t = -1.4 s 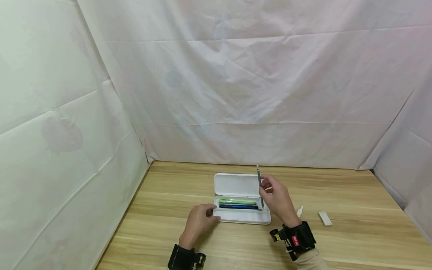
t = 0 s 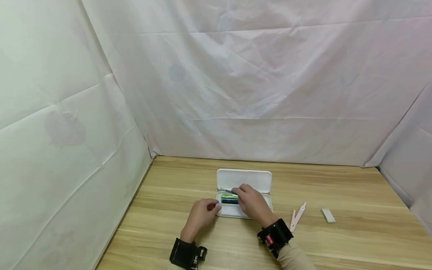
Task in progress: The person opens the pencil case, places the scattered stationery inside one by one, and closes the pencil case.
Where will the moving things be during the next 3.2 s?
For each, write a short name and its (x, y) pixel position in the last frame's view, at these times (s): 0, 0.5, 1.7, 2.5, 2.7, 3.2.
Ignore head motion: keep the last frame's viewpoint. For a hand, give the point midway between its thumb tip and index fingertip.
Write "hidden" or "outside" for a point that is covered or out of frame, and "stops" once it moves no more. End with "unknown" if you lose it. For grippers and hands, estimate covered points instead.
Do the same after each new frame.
gray-green mechanical pencil: (234, 193) (235, 194) (237, 200) stops
right hand: (235, 195) (235, 197) (238, 203) (239, 211) (242, 212) (244, 210)

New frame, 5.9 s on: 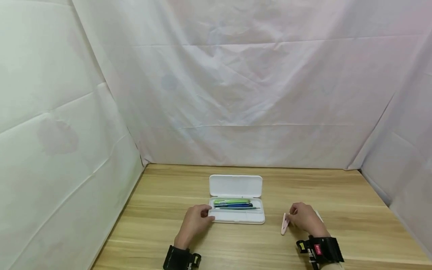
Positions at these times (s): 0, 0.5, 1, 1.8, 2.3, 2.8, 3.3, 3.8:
pale pink drawing compass: (287, 221) (286, 222) (286, 222) (289, 220) (288, 217) (283, 208) (281, 204) (279, 202)
right hand: (290, 219) (289, 221) (287, 225) (291, 221) (289, 218) (287, 210) (285, 205) (284, 204)

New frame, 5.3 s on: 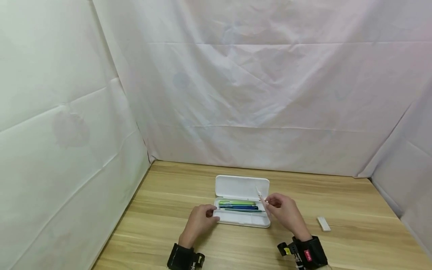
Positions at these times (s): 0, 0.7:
pale pink drawing compass: (264, 203) (242, 200)
right hand: (267, 206) (242, 202)

